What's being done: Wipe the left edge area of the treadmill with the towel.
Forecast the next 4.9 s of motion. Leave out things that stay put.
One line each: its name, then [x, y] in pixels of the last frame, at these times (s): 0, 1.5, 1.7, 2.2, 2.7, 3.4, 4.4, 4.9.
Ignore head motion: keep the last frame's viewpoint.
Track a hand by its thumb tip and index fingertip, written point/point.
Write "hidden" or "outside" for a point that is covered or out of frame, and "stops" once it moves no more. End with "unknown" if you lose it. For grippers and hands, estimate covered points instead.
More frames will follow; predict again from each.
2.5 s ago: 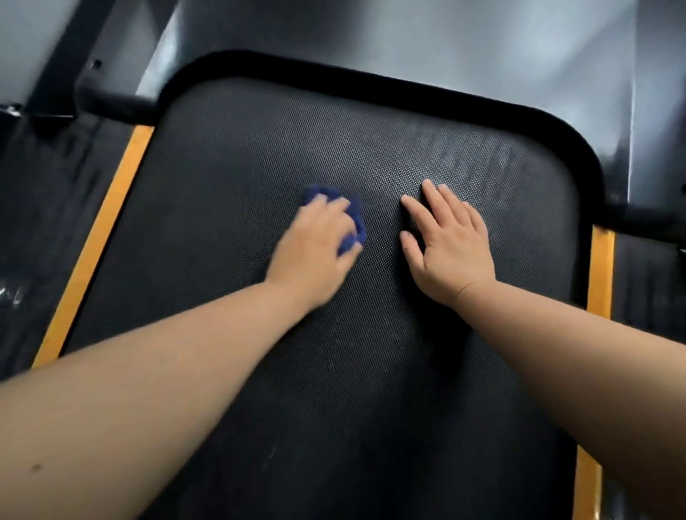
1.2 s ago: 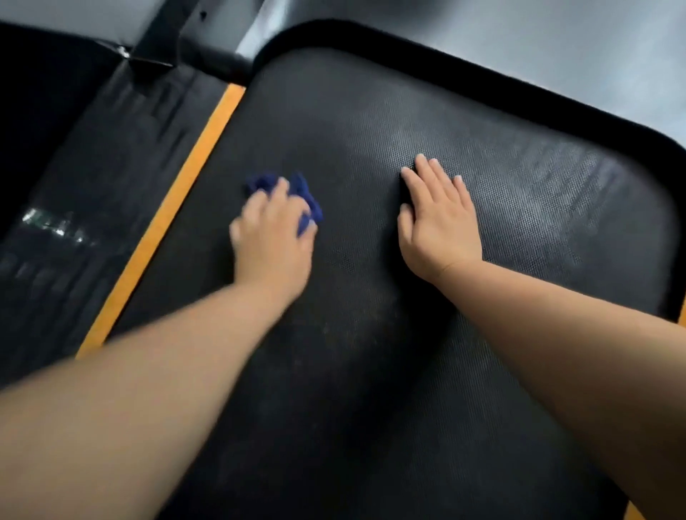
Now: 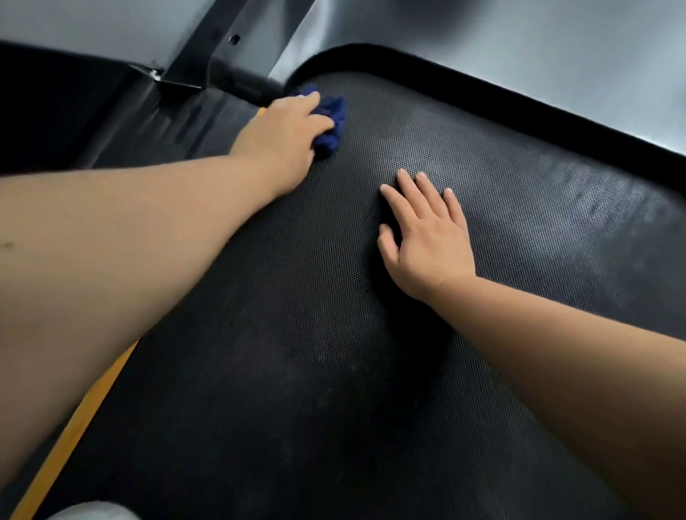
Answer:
small blue towel: [324, 118] [288, 219] [260, 260] [242, 201] [249, 173] [303, 173] [349, 246] [384, 260]
left hand: [306, 142]/[319, 125] [202, 244]/[190, 184] [197, 238]/[191, 176] [192, 249]/[195, 176] [194, 246]/[197, 176] [249, 251]/[250, 200] [300, 300]/[295, 226] [315, 313]/[295, 226]
right hand: [384, 224]/[387, 183] [264, 271]/[270, 230] [269, 303]/[260, 278] [254, 243]/[246, 234] [265, 204]/[254, 185] [325, 207]/[308, 181] [386, 271]/[357, 248] [416, 289]/[390, 268]

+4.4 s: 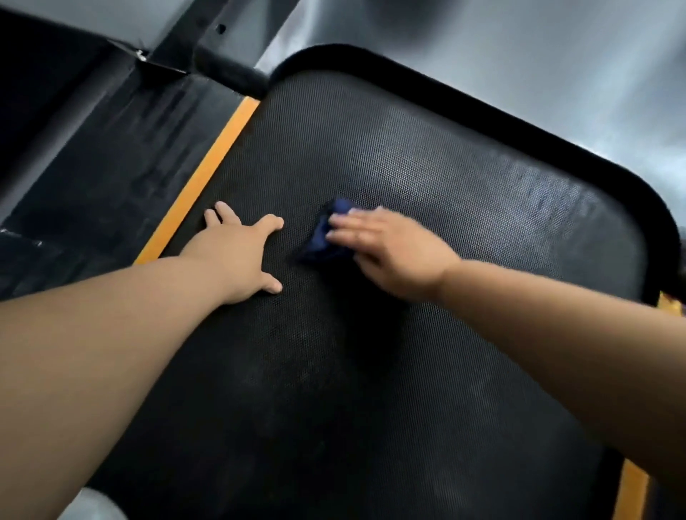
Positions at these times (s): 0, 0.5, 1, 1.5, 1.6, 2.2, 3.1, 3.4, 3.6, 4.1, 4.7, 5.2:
small blue towel: [330, 232] [363, 245] [399, 246] [373, 244] [447, 194] [430, 196] [229, 213] [167, 270] [229, 190] [229, 204] [164, 285] [191, 315]
left hand: [282, 283]/[278, 213] [298, 294]/[278, 212] [327, 302]/[282, 218] [328, 302]/[281, 218] [328, 302]/[282, 218] [284, 311]/[236, 246] [177, 355]/[136, 272] [179, 350]/[125, 269] [180, 347]/[125, 267] [174, 378]/[156, 307] [176, 382]/[145, 321] [175, 380]/[144, 322]
right hand: [365, 255]/[337, 234] [392, 271]/[368, 253] [424, 275]/[404, 251] [399, 270]/[378, 244] [459, 226]/[447, 202] [423, 224]/[420, 203] [246, 231]/[233, 212] [181, 325]/[172, 318] [238, 206]/[229, 190] [247, 218]/[231, 199] [185, 309]/[165, 296] [214, 347]/[190, 335]

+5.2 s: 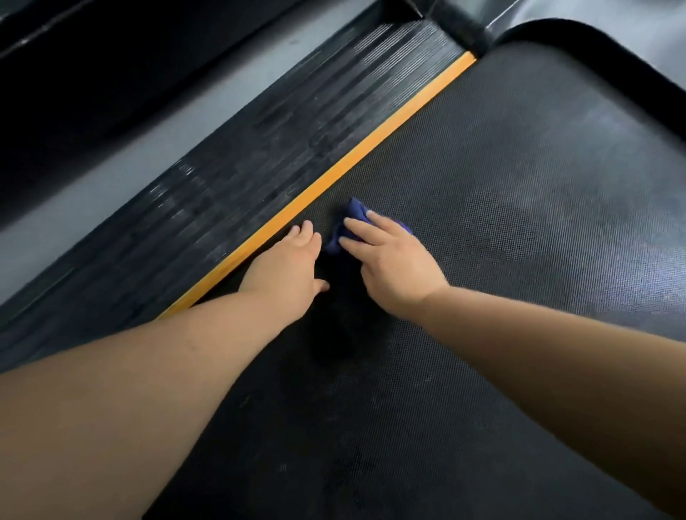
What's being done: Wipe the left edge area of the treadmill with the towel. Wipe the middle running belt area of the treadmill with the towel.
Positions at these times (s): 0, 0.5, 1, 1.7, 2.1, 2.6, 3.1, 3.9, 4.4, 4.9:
small blue towel: [357, 226] [379, 231] [373, 257] [486, 236] [534, 245] [509, 279] [522, 288] [484, 347] [505, 352] [512, 375]
left hand: [327, 273]/[318, 218] [352, 283]/[346, 207] [345, 286]/[347, 210] [351, 284]/[393, 200] [350, 281]/[388, 201] [391, 309]/[433, 231] [390, 329]/[448, 257] [401, 335]/[450, 260] [473, 411]/[514, 389] [499, 418]/[500, 401]
right hand: [367, 259]/[347, 243] [399, 271]/[376, 253] [393, 288]/[373, 268] [472, 264]/[481, 234] [520, 262]/[524, 250] [500, 307]/[505, 282] [517, 314]/[520, 292] [460, 367]/[475, 335] [536, 436]/[584, 424] [531, 437]/[583, 428]

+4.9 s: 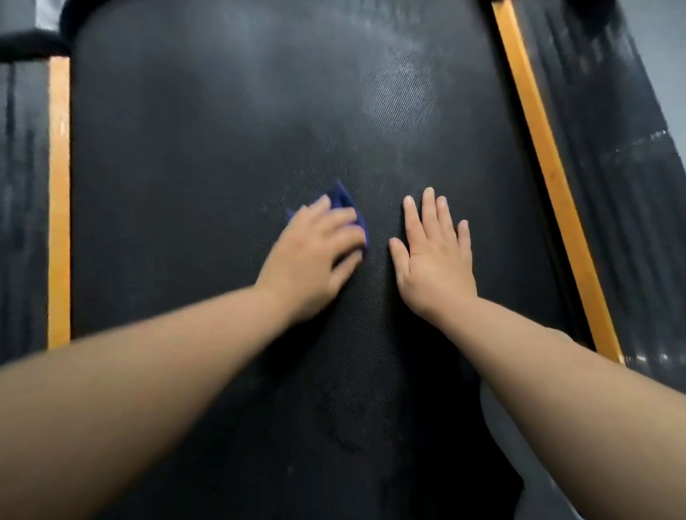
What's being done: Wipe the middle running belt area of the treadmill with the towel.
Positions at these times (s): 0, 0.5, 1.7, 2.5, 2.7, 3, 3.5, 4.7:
small blue towel: [337, 218] [343, 219] [481, 191] [359, 198] [452, 147] [355, 175] [371, 152] [349, 89]
left hand: [358, 250]/[357, 241] [359, 258]/[366, 245] [339, 242]/[316, 163] [307, 250]/[300, 156] stops
right hand: [396, 237]/[411, 194] [402, 233]/[410, 193] [458, 218]/[469, 213] [379, 224]/[368, 214] [449, 167]/[445, 156] [379, 197]/[367, 188] [383, 177]/[372, 159] [349, 115]/[340, 94]

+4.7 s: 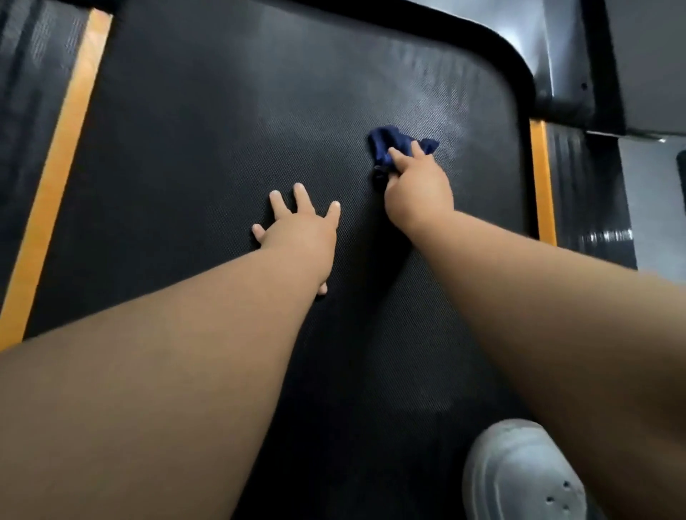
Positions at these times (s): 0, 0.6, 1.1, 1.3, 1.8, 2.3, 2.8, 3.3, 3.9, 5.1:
small blue towel: [398, 151] [397, 261] [411, 229] [406, 282] [450, 274] [463, 292] [497, 306] [484, 287] [476, 267] [488, 206]
left hand: [319, 292]/[334, 197] [323, 293]/[334, 199] [322, 292]/[336, 198] [324, 287]/[340, 210] [388, 321]/[381, 247] [402, 319]/[408, 237] [416, 314]/[419, 230] [410, 315]/[415, 232] [396, 300]/[391, 220] [389, 302]/[388, 221]
right hand: [392, 175]/[387, 151] [407, 304]/[387, 253] [423, 264]/[407, 225] [433, 301]/[402, 270] [471, 294]/[455, 275] [485, 310]/[464, 279] [519, 333]/[500, 303] [491, 318]/[482, 288] [487, 298]/[475, 278] [478, 225]/[477, 205]

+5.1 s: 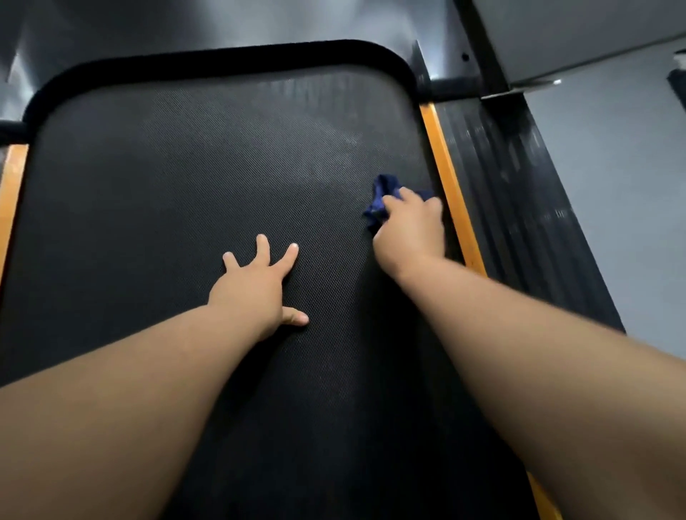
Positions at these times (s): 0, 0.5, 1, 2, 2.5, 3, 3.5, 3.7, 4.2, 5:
small blue towel: [389, 201] [415, 224] [430, 290] [361, 306] [341, 268] [309, 276] [212, 325] [147, 451] [127, 429] [63, 364]
left hand: [309, 321]/[295, 242] [309, 319]/[293, 240] [299, 355]/[285, 284] [227, 397]/[214, 298] [214, 405]/[194, 306] [214, 403]/[198, 310] [123, 487]/[70, 403] [122, 489]/[62, 409] [125, 484]/[62, 413] outside
right hand: [383, 222]/[382, 203] [424, 245]/[421, 232] [444, 319]/[431, 281] [375, 331]/[363, 310] [348, 287]/[335, 265] [326, 296]/[311, 264] [226, 348]/[208, 325] [178, 470]/[146, 467] [155, 447]/[128, 434] [73, 379]/[58, 357]

